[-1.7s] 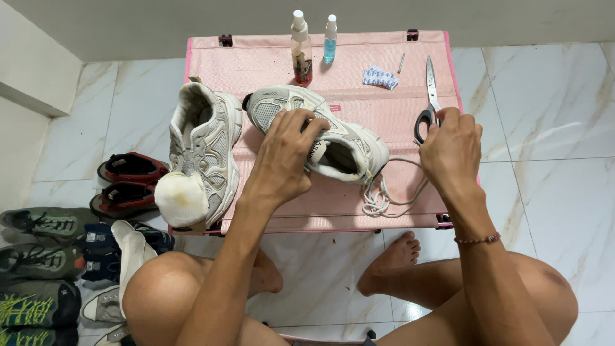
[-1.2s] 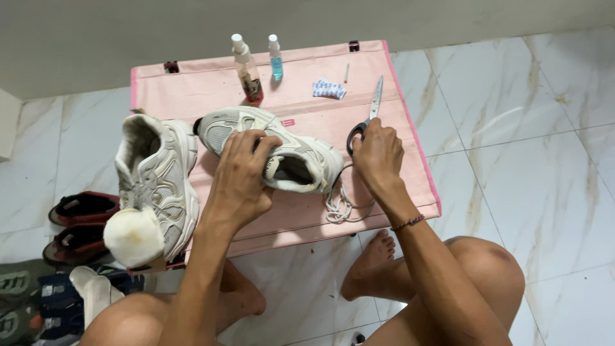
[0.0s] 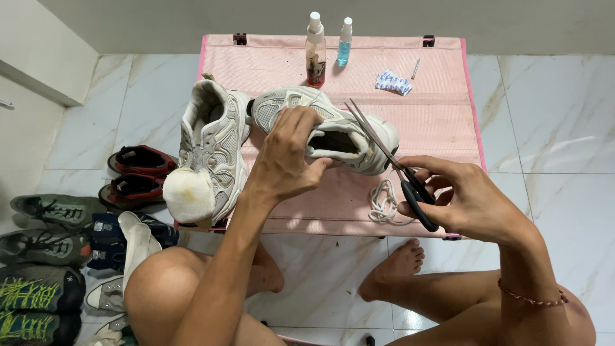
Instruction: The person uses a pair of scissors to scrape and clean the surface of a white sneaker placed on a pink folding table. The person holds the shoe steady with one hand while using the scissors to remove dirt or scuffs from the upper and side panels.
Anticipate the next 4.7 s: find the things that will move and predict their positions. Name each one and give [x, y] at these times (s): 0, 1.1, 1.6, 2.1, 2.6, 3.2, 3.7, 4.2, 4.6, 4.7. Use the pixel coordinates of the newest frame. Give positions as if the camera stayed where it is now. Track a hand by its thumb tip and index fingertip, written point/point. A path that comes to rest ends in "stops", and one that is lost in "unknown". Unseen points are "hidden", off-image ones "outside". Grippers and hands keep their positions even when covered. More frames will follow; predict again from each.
right hand: [405, 206]/[391, 172] [409, 201]/[399, 166] [413, 195]/[398, 168] [410, 204]/[400, 177] [411, 198]/[401, 171] [410, 203]/[400, 171] [408, 203]/[400, 179] [408, 202]/[401, 174] [414, 194]/[403, 168] [416, 188]/[397, 166]

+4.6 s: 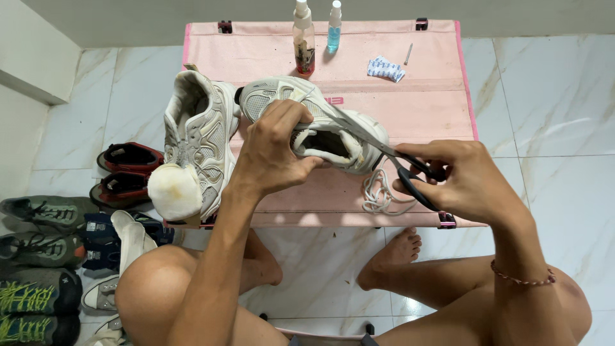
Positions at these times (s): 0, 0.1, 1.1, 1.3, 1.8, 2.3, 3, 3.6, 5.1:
left hand: [316, 158]/[306, 126] [316, 159]/[306, 126] [312, 153]/[290, 135] stops

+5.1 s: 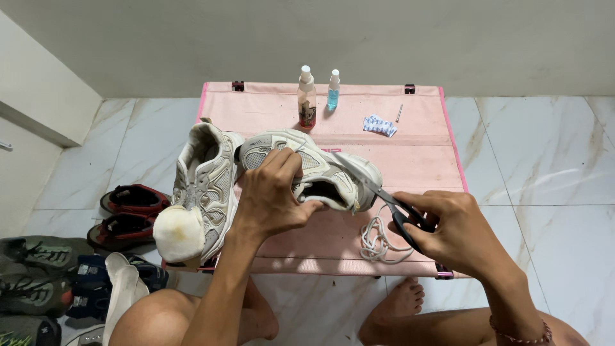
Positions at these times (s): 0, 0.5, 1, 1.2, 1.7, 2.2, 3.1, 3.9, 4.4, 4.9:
black-handled scissors: [386, 197] [386, 199] [380, 201] [386, 205] [384, 205] [386, 208] [383, 208] [380, 207] [381, 200] [376, 204]
left hand: [315, 201]/[292, 181] [318, 209]/[297, 184] [316, 214]/[306, 194] [316, 219]/[305, 194] [317, 222]/[308, 196] [317, 221]/[309, 197] [317, 225]/[309, 199] [317, 225]/[309, 199] [317, 225]/[309, 200] [315, 225]/[313, 196]
right hand: [404, 221]/[388, 205] [404, 230]/[392, 203] [396, 232]/[383, 202] [410, 230]/[384, 211] [405, 232]/[388, 205] [405, 232]/[390, 209] [401, 231]/[383, 213] [404, 230]/[383, 212] [400, 225]/[385, 204] [389, 229]/[378, 205]

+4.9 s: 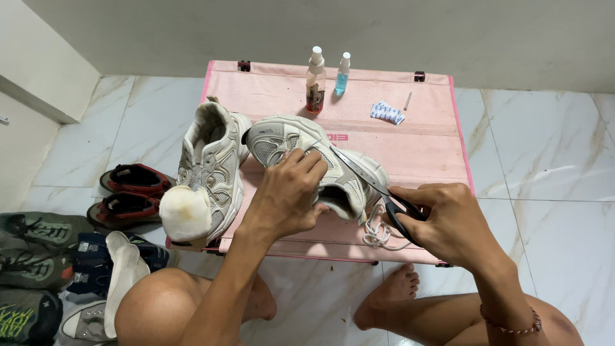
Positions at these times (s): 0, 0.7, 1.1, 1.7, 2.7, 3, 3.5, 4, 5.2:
black-handled scissors: [383, 190] [386, 195] [387, 195] [391, 187] [408, 165] [408, 157] [400, 155] [403, 151] [381, 164]
white laced sneaker: [316, 166] [316, 166] [316, 166] [315, 165] [324, 156] [327, 159] [333, 152] [345, 173] [352, 185]
left hand: [320, 209]/[320, 180] [323, 209]/[318, 182] [323, 209]/[318, 183] [324, 209]/[318, 182] [305, 179]/[304, 125] [297, 176]/[310, 144] [340, 162]/[311, 155] [336, 180]/[322, 161] [341, 184]/[330, 192]
right hand: [396, 216]/[385, 191] [408, 216]/[388, 197] [404, 216]/[387, 208] [406, 211]/[397, 193] [403, 194]/[411, 173] [401, 188]/[412, 166] [399, 191]/[406, 164] [401, 187]/[409, 160] [381, 196]/[384, 165]

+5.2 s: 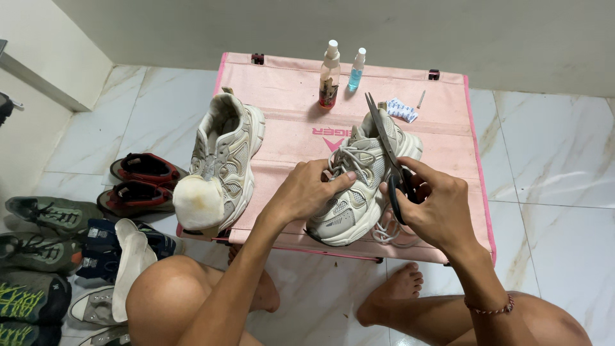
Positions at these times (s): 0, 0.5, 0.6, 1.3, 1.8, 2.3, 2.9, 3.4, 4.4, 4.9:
black-handled scissors: [393, 160] [389, 160] [395, 159] [406, 152] [393, 158] [434, 145] [404, 165] [394, 175] stops
white laced sneaker: [363, 180] [360, 178] [362, 178] [357, 174] [363, 176] [356, 171] stops
left hand: [353, 177]/[340, 185] [363, 180]/[345, 171] [362, 179]/[345, 171] [362, 174]/[346, 167] [375, 180]/[344, 159] [359, 171]/[339, 156] [361, 170]/[339, 153] [364, 169]/[342, 153] [365, 169]/[342, 153] [372, 165]/[349, 150]
right hand: [392, 192]/[397, 161] [388, 192]/[391, 160] [388, 188]/[393, 159] [391, 176]/[409, 153] [382, 182]/[406, 155] [415, 167]/[433, 146] [401, 197]/[406, 174] [391, 207]/[399, 187] [382, 205]/[395, 194] [387, 208]/[397, 192]

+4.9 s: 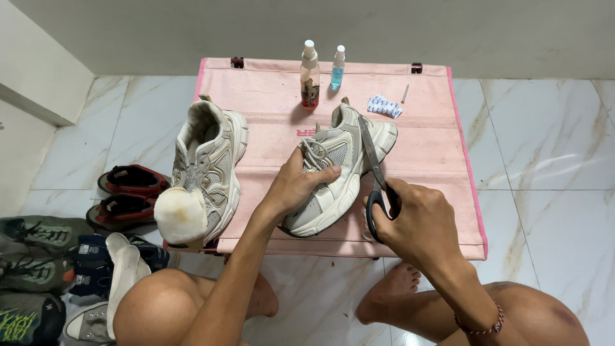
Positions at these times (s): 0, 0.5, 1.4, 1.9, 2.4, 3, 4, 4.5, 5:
black-handled scissors: [379, 175] [378, 173] [384, 167] [383, 168] [387, 166] [376, 175] [374, 176] [377, 173] [380, 170]
right hand: [374, 208]/[383, 190] [371, 203]/[382, 190] [381, 205]/[389, 180] [383, 205]/[386, 181] [389, 205]/[391, 183] [383, 211]/[383, 183] [375, 210]/[385, 187] [377, 207]/[384, 184] [385, 205]/[385, 174]

